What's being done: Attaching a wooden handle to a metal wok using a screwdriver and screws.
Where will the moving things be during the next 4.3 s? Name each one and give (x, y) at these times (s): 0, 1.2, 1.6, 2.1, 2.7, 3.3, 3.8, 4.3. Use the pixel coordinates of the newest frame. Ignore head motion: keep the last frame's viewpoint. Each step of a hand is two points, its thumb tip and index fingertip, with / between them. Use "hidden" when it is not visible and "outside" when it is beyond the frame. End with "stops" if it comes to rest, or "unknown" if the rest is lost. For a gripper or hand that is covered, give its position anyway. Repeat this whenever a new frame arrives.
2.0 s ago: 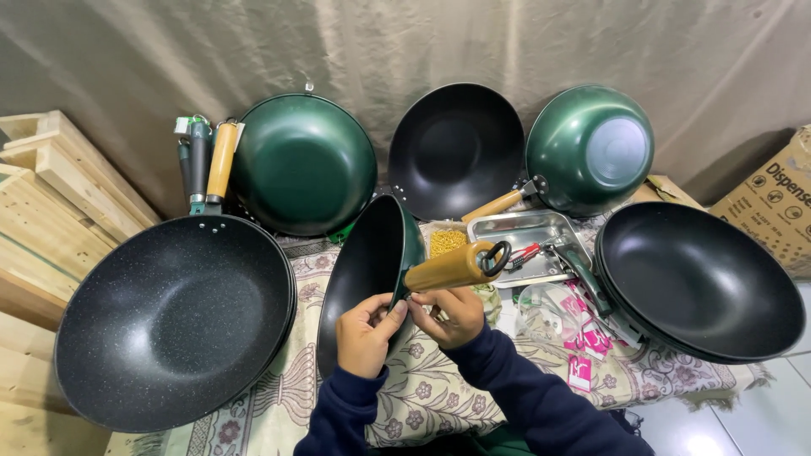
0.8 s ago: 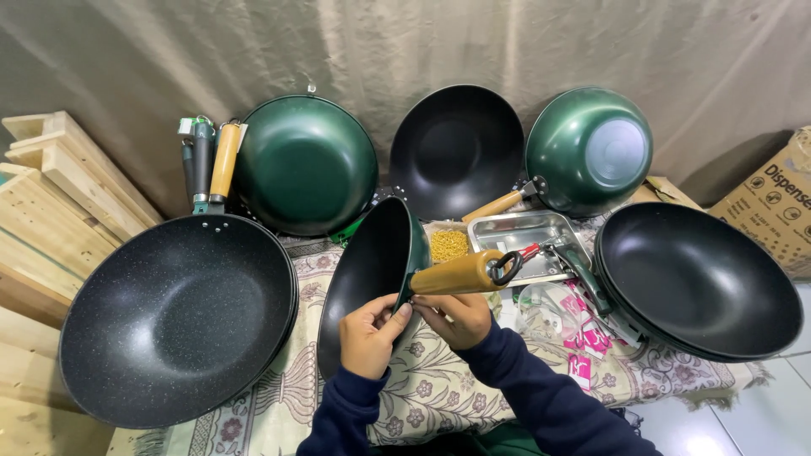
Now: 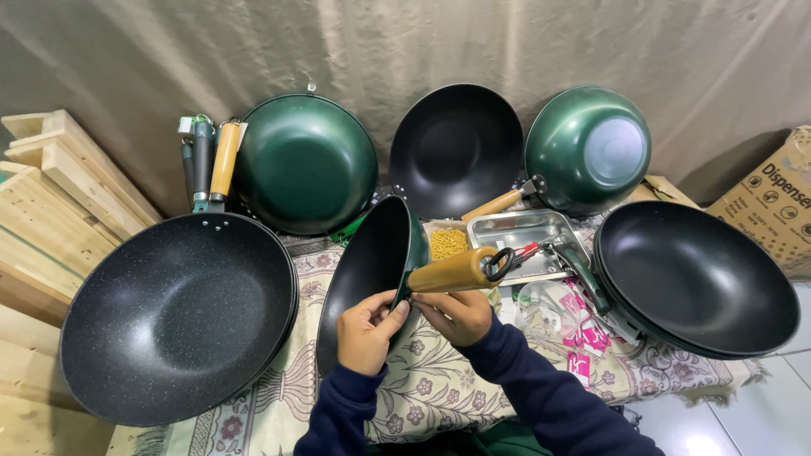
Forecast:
green and black wok with wooden handle: (373, 285) (374, 287) (372, 285) (377, 287) (401, 291) (412, 348) (403, 346) (406, 344)
left hand: (405, 303)/(404, 293) (412, 304)/(412, 313) (415, 302)/(409, 319) (432, 307)/(427, 310) (459, 349)/(465, 325) (361, 291)/(345, 262) (324, 298)/(326, 289) (327, 303)/(325, 296)
right hand: (416, 301)/(416, 293) (423, 304)/(421, 294) (421, 304)/(425, 298) (438, 297)/(440, 279) (470, 307)/(483, 260) (472, 295)/(476, 285) (461, 284)/(452, 262) (470, 294)/(464, 272)

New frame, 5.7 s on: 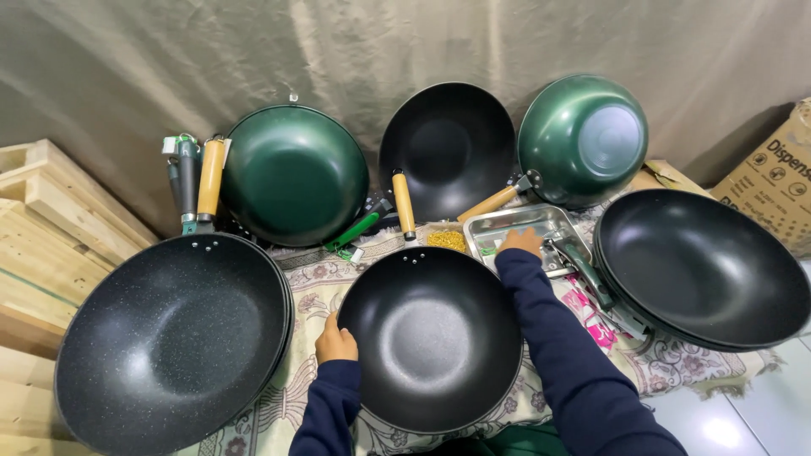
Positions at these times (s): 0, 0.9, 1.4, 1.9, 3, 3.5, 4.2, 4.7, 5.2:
red striped screwdriver with small wrench: hidden (516, 236) (423, 290) (420, 302) stops
left hand: (342, 331)/(335, 312) (352, 317)/(327, 297) (421, 293)/(412, 283) (422, 308)/(419, 296) (443, 337)/(419, 297) (455, 337)/(420, 300) (433, 338)/(413, 298) (442, 333)/(419, 296) (439, 334)/(416, 296)
right hand: (512, 242)/(511, 240) (506, 239)/(520, 231) (418, 312)/(426, 284) (417, 311)/(425, 302) (415, 302)/(418, 299) (416, 318)/(422, 303) (423, 329)/(427, 311) (413, 317)/(417, 314) (414, 320)/(418, 311)

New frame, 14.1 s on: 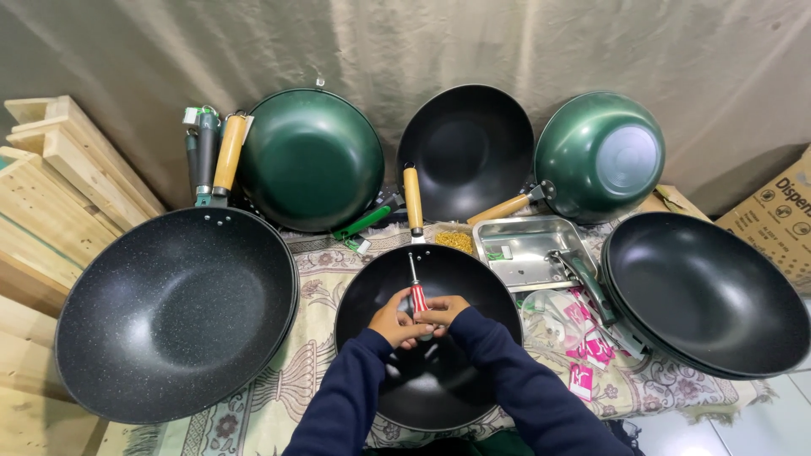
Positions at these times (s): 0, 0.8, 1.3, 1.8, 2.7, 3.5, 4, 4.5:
left hand: (430, 333)/(410, 292) (431, 336)/(410, 288) (430, 337)/(413, 293) (434, 338)/(415, 291) (439, 330)/(425, 311) stops

